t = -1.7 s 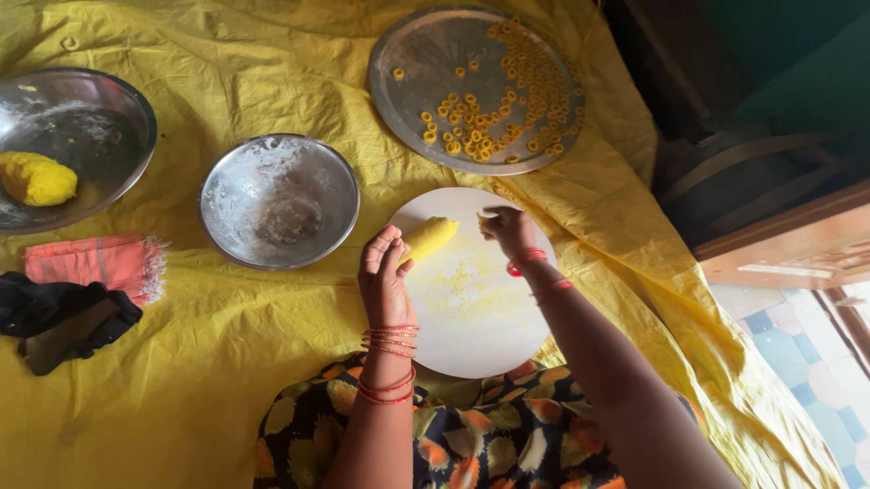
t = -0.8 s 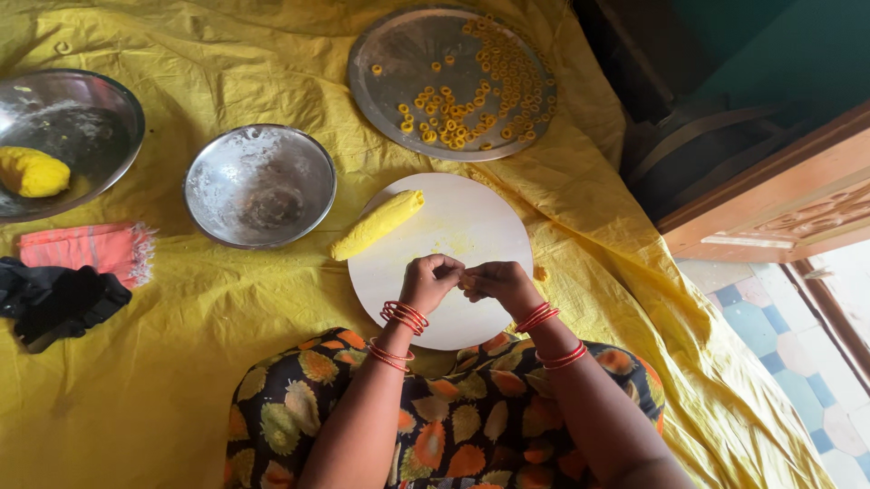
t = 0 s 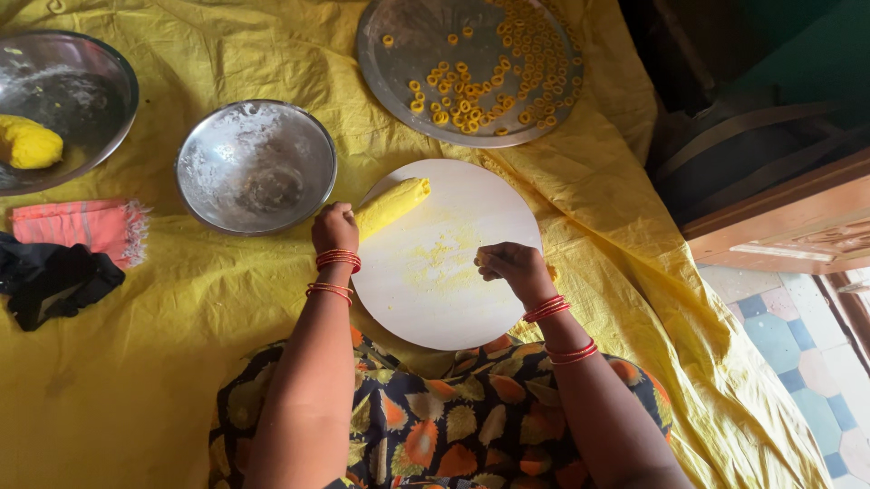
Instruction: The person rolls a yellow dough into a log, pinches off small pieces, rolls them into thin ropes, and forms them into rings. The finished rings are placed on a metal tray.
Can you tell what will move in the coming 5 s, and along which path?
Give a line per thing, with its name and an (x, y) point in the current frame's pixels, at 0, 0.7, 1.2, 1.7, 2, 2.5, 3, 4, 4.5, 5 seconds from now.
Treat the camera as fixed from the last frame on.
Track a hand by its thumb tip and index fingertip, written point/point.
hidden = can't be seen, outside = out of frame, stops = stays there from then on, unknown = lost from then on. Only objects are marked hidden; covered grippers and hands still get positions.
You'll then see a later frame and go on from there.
small piece of yellow dough: (478, 261) (481, 258) (501, 259) (506, 258) (503, 260) (513, 259) (516, 249) (509, 250) (489, 257) hidden
left hand: (346, 212)/(348, 208) (365, 240)/(357, 223) (409, 237)/(394, 217) (423, 269)/(413, 244) (410, 284)/(395, 260) (392, 280)/(353, 267) (377, 287)/(350, 277) (484, 359)/(466, 365) (452, 311)/(441, 307) (368, 238)/(384, 223)
right hand: (488, 258)/(483, 251) (489, 252)/(484, 250) (502, 254)/(504, 256) (513, 253)/(508, 246) (509, 270)/(519, 235) (512, 260)/(518, 260) (518, 253)/(518, 244) (514, 247)/(510, 244) (490, 262)/(488, 254) (420, 310)/(415, 287)

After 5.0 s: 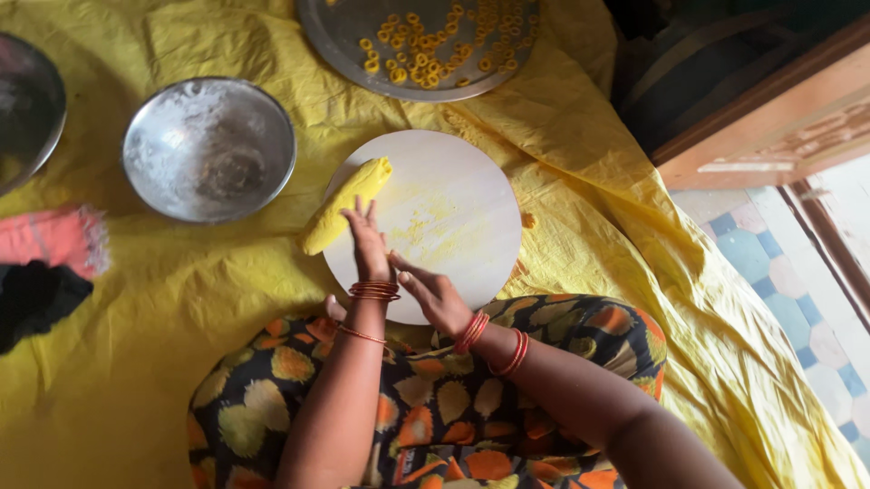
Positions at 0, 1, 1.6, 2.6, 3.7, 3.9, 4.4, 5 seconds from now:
small piece of yellow dough: hidden hidden (546, 232) hidden (528, 226) (528, 227) (510, 241) (505, 209)
round white rolling board: (423, 227) (423, 227) (423, 227) (425, 232) (430, 251) stops
left hand: (341, 214)/(356, 195) (406, 220)/(400, 205) (492, 341)/(469, 335) (336, 264)/(329, 274) (446, 354)/(434, 345) (453, 357)/(436, 351) (491, 329)/(487, 348) (436, 153)/(439, 155)
right hand: (405, 281)/(397, 259) (440, 254)/(427, 244) (548, 236)/(542, 236) (528, 230)/(526, 231) (527, 228)/(524, 228) (531, 228)/(523, 225) (515, 245)/(505, 240) (504, 210)/(499, 207)

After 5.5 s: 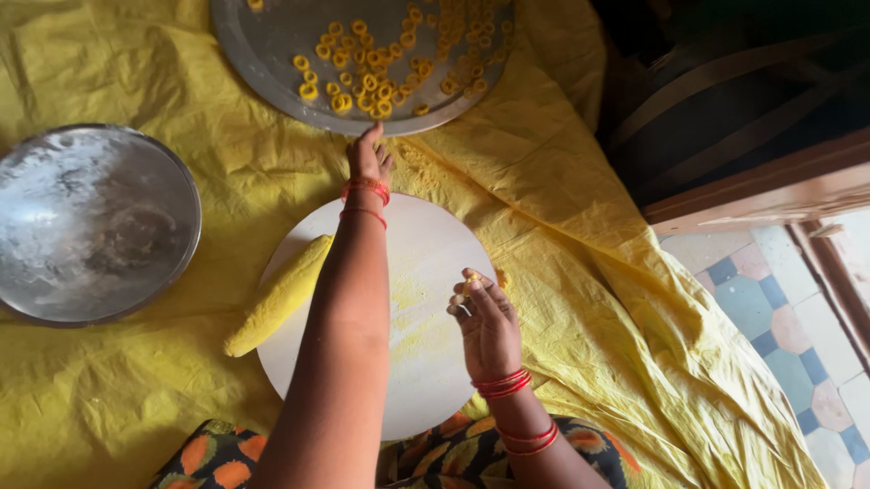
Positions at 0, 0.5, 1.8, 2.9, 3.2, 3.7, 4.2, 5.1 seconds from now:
small piece of yellow dough: (470, 281) (474, 273) (435, 315) hidden hidden hidden (391, 374) (340, 398)
round metal tray with dough rings: (363, 24) (362, 55) (376, 109) stops
left hand: (378, 125)/(377, 123) (369, 140)/(376, 146) (399, 349)/(396, 317) (352, 359)/(362, 302) (292, 326)/(324, 277) (291, 317)/(296, 278) (342, 363)/(360, 301) (269, 335)/(304, 279)
right hand: (478, 282)/(468, 273) (476, 274)/(467, 265) (430, 325)/(427, 309) (389, 390)/(402, 323) (368, 466)/(362, 380) (364, 487)/(355, 395) (409, 366)/(402, 308) (356, 484)/(351, 383)

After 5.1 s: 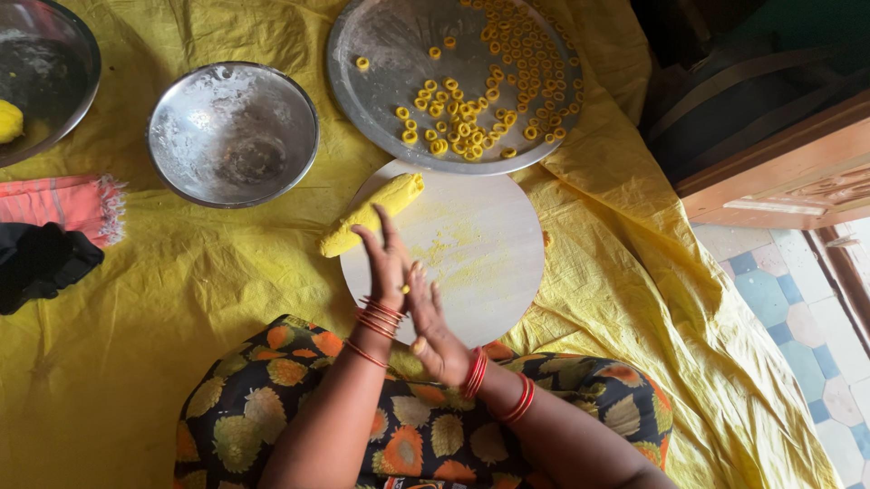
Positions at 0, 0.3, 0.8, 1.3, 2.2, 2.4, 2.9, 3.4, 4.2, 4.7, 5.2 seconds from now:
small piece of yellow dough: (405, 289) (461, 276) (438, 258) (423, 267) (426, 259) (454, 257) (406, 270) (448, 260) (413, 263) (400, 260) (410, 262)
left hand: (355, 230)/(380, 202) (414, 254)/(464, 240) (388, 240)/(454, 226) (375, 239)/(424, 217) (381, 234)/(427, 212) (410, 255)/(454, 229) (341, 232)/(404, 199) (412, 252)/(440, 218) (350, 236)/(409, 204) (320, 237)/(383, 189) (335, 237)/(400, 191)
right hand: (419, 342)/(420, 273) (475, 263)/(483, 213) (457, 264)/(458, 234) (431, 288)/(428, 259) (433, 317)/(438, 253) (449, 279)/(468, 226) (483, 309)/(454, 259) (455, 296)/(461, 230) (452, 324)/(423, 265) (467, 316)/(468, 255) (431, 332)/(450, 258)

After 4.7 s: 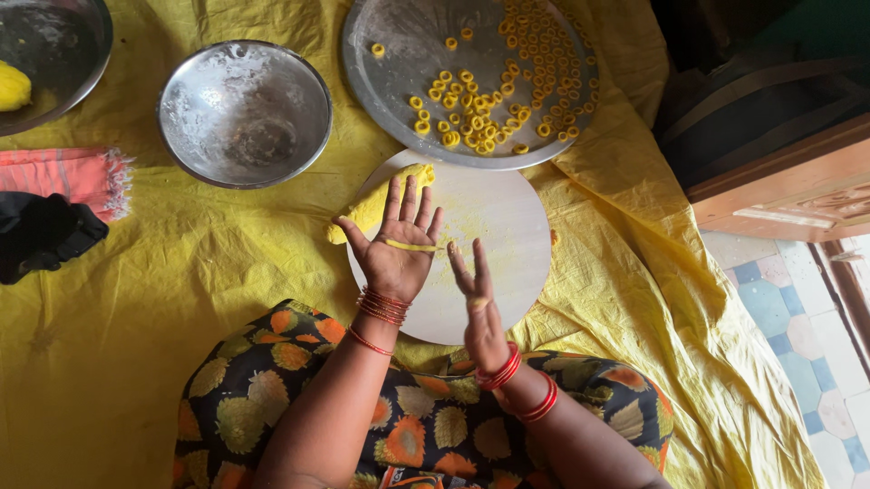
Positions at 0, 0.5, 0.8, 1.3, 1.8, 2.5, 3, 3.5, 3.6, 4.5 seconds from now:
small piece of yellow dough: (412, 246) (424, 247) (427, 247) (438, 244) (436, 243) (428, 261) (422, 264) (428, 258) (429, 257) (438, 248)
left hand: (334, 217)/(399, 174) (350, 218)/(416, 177) (347, 219)/(407, 177) (363, 225)/(426, 185) (363, 224)/(427, 185) (354, 221)/(415, 179) (371, 228)/(422, 196) (384, 225)/(429, 198) (374, 221)/(414, 192) (380, 214)/(438, 191)
right hand: (480, 302)/(482, 243) (443, 316)/(464, 245) (470, 310)/(475, 236) (446, 313)/(469, 240) (445, 318)/(466, 244) (457, 323)/(461, 250) (425, 325)/(435, 252) (432, 317)/(436, 248) (424, 335)/(426, 262) (465, 266)/(468, 253)

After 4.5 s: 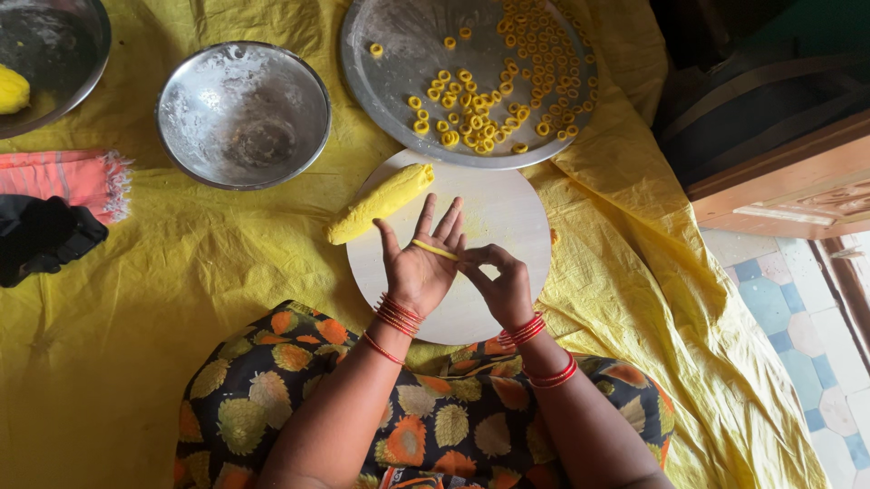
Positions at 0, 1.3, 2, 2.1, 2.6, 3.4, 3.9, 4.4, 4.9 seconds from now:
small piece of yellow dough: (436, 250) (475, 248) (473, 258) (474, 259) (476, 252) (471, 256) stops
left hand: (377, 217)/(435, 193) (462, 240)/(471, 235) (471, 252)/(474, 250) (471, 252)/(474, 250) (474, 256)/(473, 250) (468, 250)/(470, 246) (466, 253)/(468, 253) stops
right hand: (463, 267)/(466, 255) (496, 245)/(494, 232) (480, 255)/(482, 247) (480, 255)/(486, 244) (481, 257)/(480, 247) stops

